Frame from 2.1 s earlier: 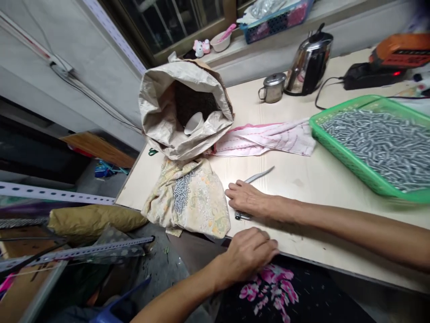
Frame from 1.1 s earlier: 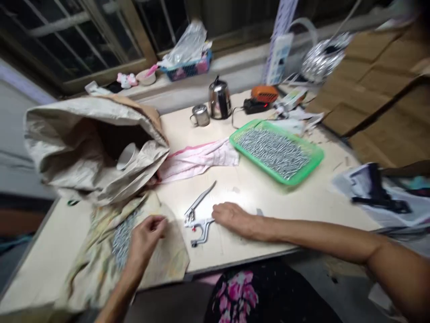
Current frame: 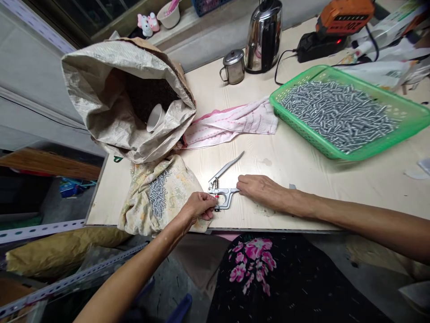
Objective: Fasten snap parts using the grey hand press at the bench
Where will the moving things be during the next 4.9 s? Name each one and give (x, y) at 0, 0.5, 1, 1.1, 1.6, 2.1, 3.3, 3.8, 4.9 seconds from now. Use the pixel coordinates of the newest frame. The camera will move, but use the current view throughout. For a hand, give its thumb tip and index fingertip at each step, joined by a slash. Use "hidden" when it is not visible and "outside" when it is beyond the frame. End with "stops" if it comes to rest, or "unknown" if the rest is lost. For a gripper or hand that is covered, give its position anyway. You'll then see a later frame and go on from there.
grey metal hand press pliers: (225, 188) (225, 188) (235, 185) (237, 184) (236, 178) (220, 181) (215, 187) stops
left hand: (222, 202)/(216, 204) (221, 201)/(215, 205) (242, 196)/(240, 174) (243, 194)/(243, 171) (241, 178)/(237, 179) (257, 205)/(254, 187) (170, 174)/(172, 175) (209, 194)/(210, 196) (214, 199)/(211, 202)
right hand: (242, 191)/(243, 194) (246, 192)/(231, 167) (246, 194)/(236, 172) (250, 195)/(244, 174) (245, 173)/(248, 179) (242, 159)/(244, 158) (252, 166)/(246, 160) (236, 183)/(236, 189) (236, 184)/(237, 189)

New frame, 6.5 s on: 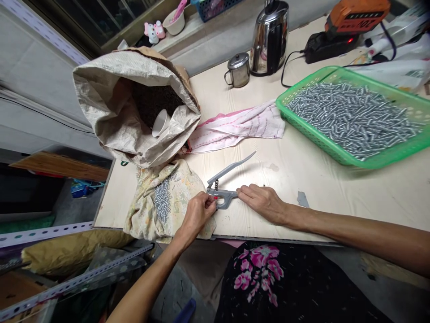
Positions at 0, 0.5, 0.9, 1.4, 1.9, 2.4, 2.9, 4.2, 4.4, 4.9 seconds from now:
grey metal hand press pliers: (225, 189) (226, 194) (227, 194) (238, 189) (238, 190) (238, 191) (251, 182) (230, 195) (229, 203) (225, 218)
small metal snap pin: (216, 201) (217, 207) (219, 207) (228, 204) (228, 205) (227, 207) hidden (226, 212) hidden hidden
left hand: (213, 203)/(213, 207) (217, 206)/(215, 211) (219, 207)/(217, 213) (228, 203)/(227, 207) (230, 203)/(228, 207) (227, 201)/(225, 207) (250, 192)/(250, 170) (274, 208)/(266, 190) (284, 226)/(276, 212) (174, 186)/(177, 185)
right hand: (247, 193)/(241, 197) (245, 195)/(244, 199) (249, 197)/(247, 202) (253, 198)/(252, 192) (254, 197)/(244, 170) (255, 193)/(250, 179) (263, 191)/(257, 172) (241, 162)/(242, 162) (229, 203)/(230, 203) (218, 198)/(219, 201)

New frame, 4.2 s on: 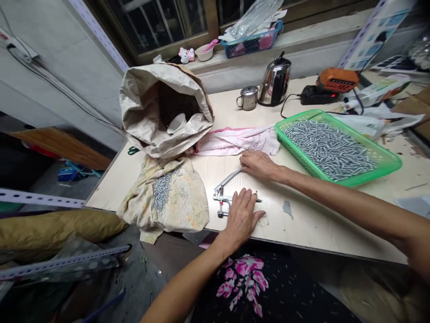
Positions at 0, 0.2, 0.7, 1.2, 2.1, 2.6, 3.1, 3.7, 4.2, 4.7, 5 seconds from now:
grey metal hand press pliers: (227, 192) (226, 198) (223, 204) (222, 195) (222, 195) (230, 193) (232, 191) (231, 193) stops
small metal snap pin: hidden hidden hidden (176, 171) (172, 188) (219, 201) (221, 208) stops
left hand: (263, 211)/(258, 195) (269, 226)/(264, 213) (177, 179)/(180, 179) (177, 172)/(178, 176) (170, 185)/(173, 187) (219, 201)/(218, 205) (222, 206)/(219, 212) (224, 206)/(218, 213) (221, 207)/(219, 213) (225, 207)/(219, 214) (222, 208)/(218, 217)
right hand: (240, 168)/(241, 169) (224, 201)/(225, 202) (218, 190)/(217, 195) (251, 159)/(246, 158) (181, 190)/(178, 187) (250, 202)/(251, 203) (255, 197)/(254, 206) (252, 198)/(253, 204) (249, 204)/(238, 174) (251, 203)/(244, 182) (252, 199)/(248, 186)

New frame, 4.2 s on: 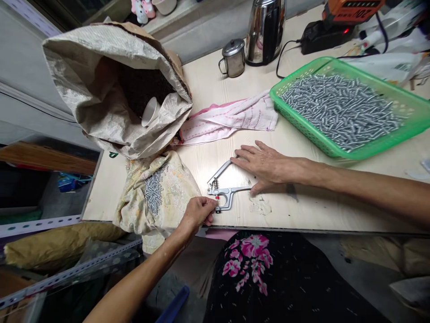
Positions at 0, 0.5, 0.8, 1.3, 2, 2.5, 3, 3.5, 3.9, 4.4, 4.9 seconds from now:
grey metal hand press pliers: (225, 187) (225, 189) (225, 188) (241, 180) (226, 180) (221, 191) stops
small metal snap pin: hidden hidden hidden hidden hidden hidden hidden hidden (171, 183) (171, 199) (159, 202)
left hand: (218, 201)/(216, 209) (221, 201)/(216, 209) (219, 202)/(216, 212) (245, 188)/(245, 169) (249, 193)/(248, 176) (265, 217)/(260, 200) (160, 180)/(163, 179) (164, 173)/(167, 173) (173, 185)/(175, 184) (175, 202)/(174, 202) (162, 203)/(164, 199)
right hand: (248, 193)/(231, 161) (250, 191)/(239, 170) (250, 188)/(244, 173) (251, 188)/(247, 174) (246, 174)/(243, 166) (220, 192)/(222, 193) (209, 207)/(214, 209) (288, 118)/(276, 113) (171, 183)/(172, 182) (172, 197)/(175, 202) (177, 188)/(175, 186)

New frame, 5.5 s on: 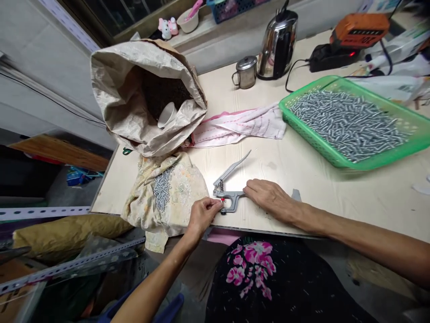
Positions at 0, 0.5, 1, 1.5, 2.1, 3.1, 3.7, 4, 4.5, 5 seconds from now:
grey metal hand press pliers: (230, 190) (231, 190) (233, 191) (236, 189) (247, 181) (227, 189) (232, 183) stops
small metal snap pin: hidden hidden hidden hidden hidden hidden hidden (201, 188) (221, 196) (222, 200)
left hand: (222, 203)/(220, 207) (229, 206)/(220, 212) (231, 207)/(222, 213) (236, 201)/(231, 191) (251, 185)/(251, 180) (262, 219)/(263, 207) (175, 193)/(182, 192) (199, 191)/(199, 190) (224, 196)/(219, 200) (225, 199)/(218, 207)
right hand: (250, 192)/(249, 200) (250, 191)/(250, 199) (250, 199)/(238, 172) (250, 195)/(248, 182) (255, 181)/(257, 179) (225, 191)/(226, 193) (284, 124)/(276, 128) (257, 180)/(255, 177) (251, 187)/(250, 195) (250, 187)/(249, 194)

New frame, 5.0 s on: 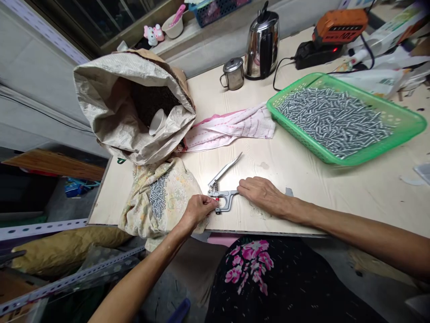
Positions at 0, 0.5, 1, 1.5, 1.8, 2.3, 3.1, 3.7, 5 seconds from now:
grey metal hand press pliers: (224, 189) (226, 192) (225, 192) (226, 192) (226, 194) (226, 192) (228, 198) (228, 199) (246, 185)
left hand: (220, 203)/(214, 211) (222, 202)/(214, 209) (221, 206)/(216, 211) (221, 205)/(217, 212) (215, 197)/(213, 205) (215, 193)/(211, 204) (223, 208)/(215, 215) (221, 208)/(215, 215) (250, 188)/(247, 183)
right hand: (245, 190)/(244, 197) (241, 197)/(240, 191) (242, 195)/(232, 167) (242, 192)/(240, 172) (241, 191)/(240, 176) (241, 193)/(238, 175) (239, 171)/(239, 174) (243, 195)/(239, 175) (252, 185)/(254, 183)

